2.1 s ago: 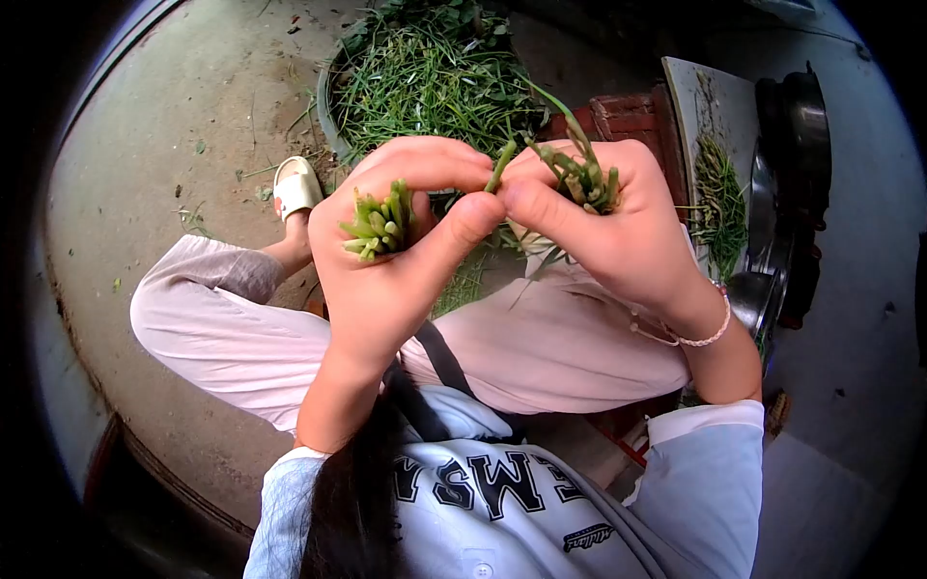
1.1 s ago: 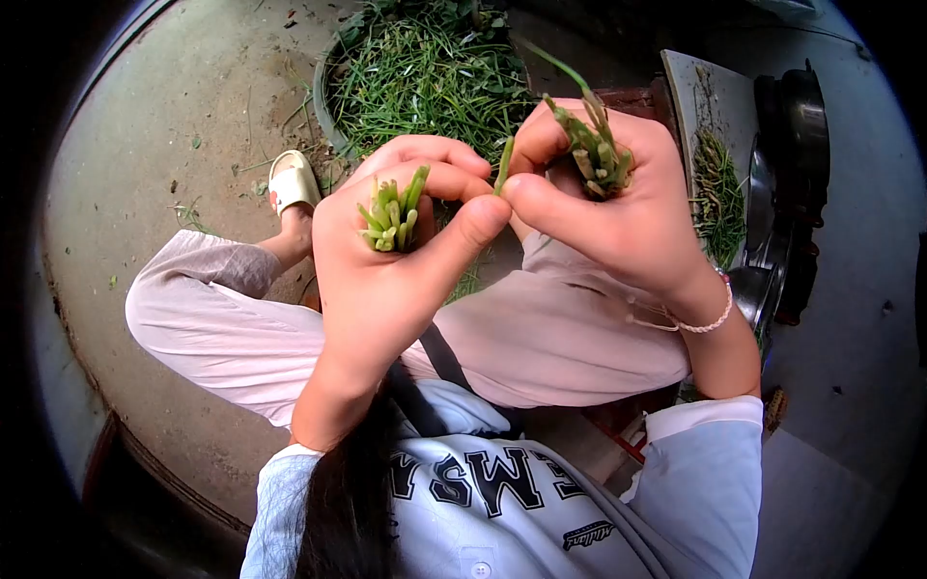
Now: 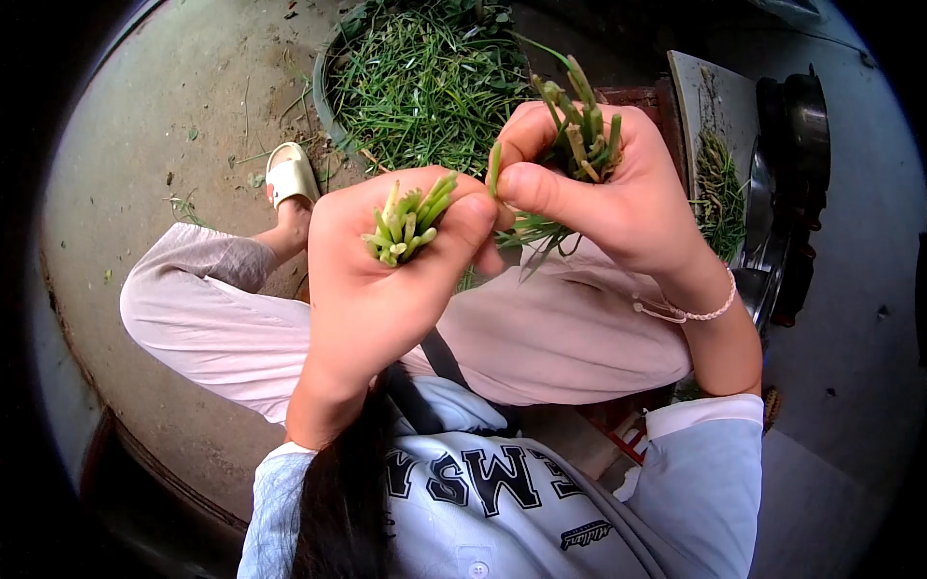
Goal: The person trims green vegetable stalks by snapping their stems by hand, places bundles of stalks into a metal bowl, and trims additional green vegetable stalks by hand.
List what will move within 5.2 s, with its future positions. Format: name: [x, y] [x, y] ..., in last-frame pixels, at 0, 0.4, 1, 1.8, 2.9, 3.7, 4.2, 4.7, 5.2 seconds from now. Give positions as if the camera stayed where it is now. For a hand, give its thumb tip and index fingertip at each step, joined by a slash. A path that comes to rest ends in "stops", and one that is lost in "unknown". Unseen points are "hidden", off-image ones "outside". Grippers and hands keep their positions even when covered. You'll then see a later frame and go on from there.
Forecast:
bunch of trimmed light green stalks: [406, 224] [401, 228] [409, 227] [347, 171] [373, 138] [370, 147] [380, 169] [366, 177] [338, 150]
bunch of untrimmed green stalks: [582, 138] [578, 145] [564, 143] [616, 99] [603, 121] [613, 129] [614, 126] [604, 148] [604, 152]
left hand: [489, 201]/[497, 216] [489, 202]/[482, 215] [473, 204]/[473, 226] [387, 131]/[462, 127] [473, 99]/[472, 90] [474, 110]/[474, 110] [498, 146]/[487, 143] [483, 143]/[471, 138] [422, 106]/[421, 122]
right hand: [508, 184]/[516, 187] [502, 186]/[509, 188] [506, 182]/[511, 183] [569, 116]/[564, 118] [545, 134]/[505, 165] [518, 165]/[527, 173] [516, 145]/[522, 170] [510, 188]/[529, 186] [516, 194]/[530, 196]

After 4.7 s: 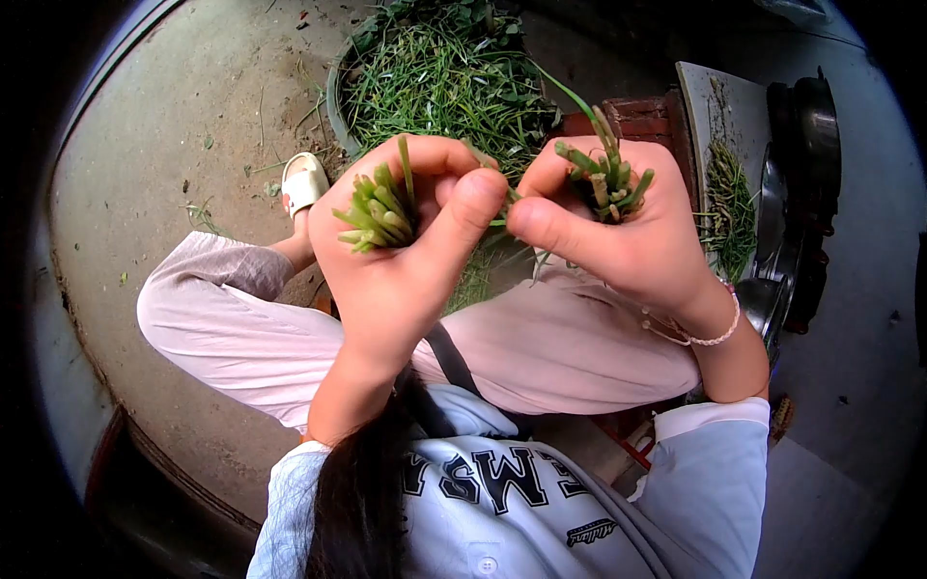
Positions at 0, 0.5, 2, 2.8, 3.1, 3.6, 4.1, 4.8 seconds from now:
bunch of trimmed light green stalks: [380, 211] [352, 182] [388, 232] [386, 234] [410, 231] [349, 179] [405, 208] [454, 223]
bunch of untrimmed green stalks: [605, 179] [606, 183] [623, 206] [619, 191] [606, 199] [614, 187] [623, 188] [616, 174]
left hand: [489, 177]/[478, 172] [430, 139]/[431, 154] [498, 212]/[491, 205] [500, 223]/[492, 200] [499, 211]/[497, 206] [421, 146]/[425, 169] [530, 204]/[527, 183] [543, 253]/[540, 131]
right hand: [515, 220]/[534, 217] [520, 226]/[534, 226] [533, 225]/[538, 225] [530, 223]/[540, 233] [534, 219]/[537, 242] [547, 204]/[538, 236] [538, 222]/[539, 231] [515, 212]/[512, 211]

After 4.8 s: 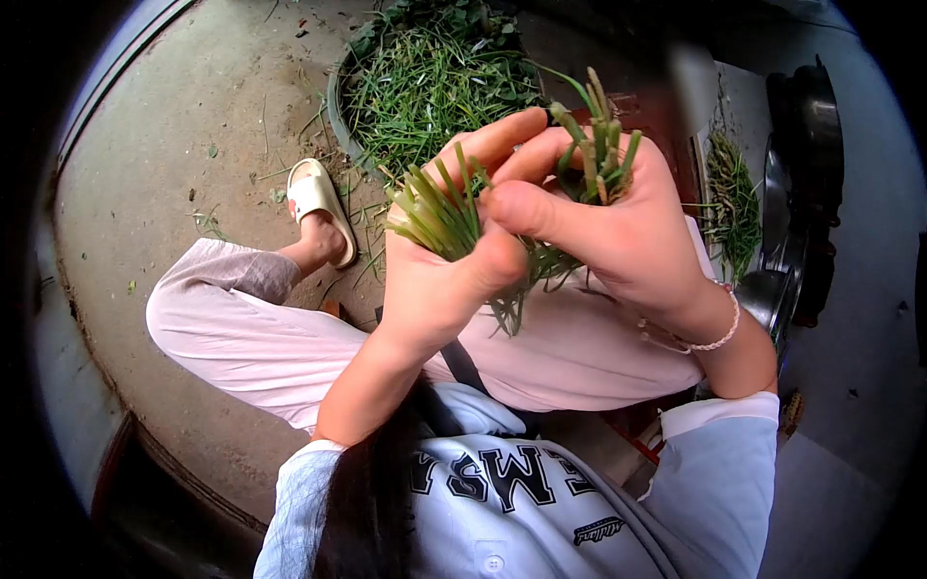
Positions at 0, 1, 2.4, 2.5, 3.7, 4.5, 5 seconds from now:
bunch of trimmed light green stalks: [442, 214] [397, 209] [337, 215] [359, 229] [409, 179] [310, 195] [325, 205]
bunch of untrimmed green stalks: [598, 159] [562, 163] [620, 110] [613, 113] [567, 193] [587, 156] [582, 141]
left hand: [523, 237]/[526, 124] [285, 163]/[347, 158] [228, 169]/[225, 205] [232, 183]/[274, 227] [510, 158]/[512, 143] [364, 128]/[382, 110] [234, 141]/[250, 128]
right hand: [500, 200]/[499, 201] [480, 237]/[476, 191] [559, 134]/[567, 136] [549, 140]/[555, 131] [512, 288]/[466, 197] [576, 78]/[522, 122] [627, 56]/[603, 77]

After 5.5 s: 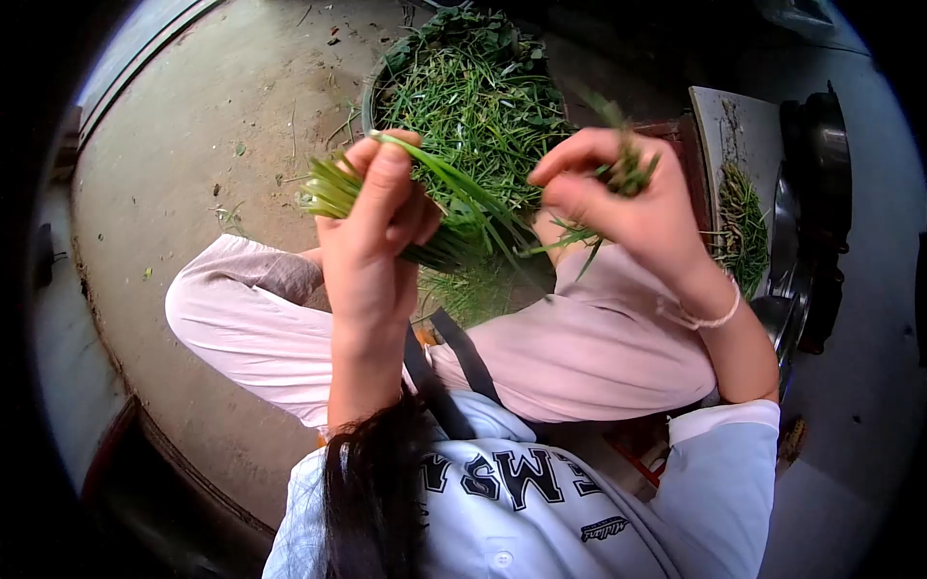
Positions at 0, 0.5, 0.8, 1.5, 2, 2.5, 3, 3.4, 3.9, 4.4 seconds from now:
bunch of trimmed light green stalks: [342, 193] [398, 244] [384, 261] [392, 256] [412, 234] [436, 246] [451, 249] [444, 251] [449, 255] [443, 248]
bunch of untrimmed green stalks: [623, 171] [609, 207] [610, 213] [616, 204] [623, 212] [627, 196] [665, 170] [631, 188] [615, 194] [631, 183]
left hand: [391, 147]/[411, 137] [498, 219]/[489, 199] [468, 202]/[458, 201] [479, 214]/[464, 174] [515, 225]/[499, 206] [526, 233]/[517, 210] [534, 245]/[527, 236] [532, 238]/[524, 228] [527, 239]/[526, 238] [522, 234]/[516, 237]
right hand: [543, 190]/[545, 185] [525, 250]/[528, 249] [521, 239]/[521, 261] [541, 226]/[537, 261] [531, 240]/[541, 216] [562, 229]/[552, 219] [594, 154]/[604, 142] [546, 218]/[546, 215] [546, 214]/[546, 211] [561, 189]/[566, 204]

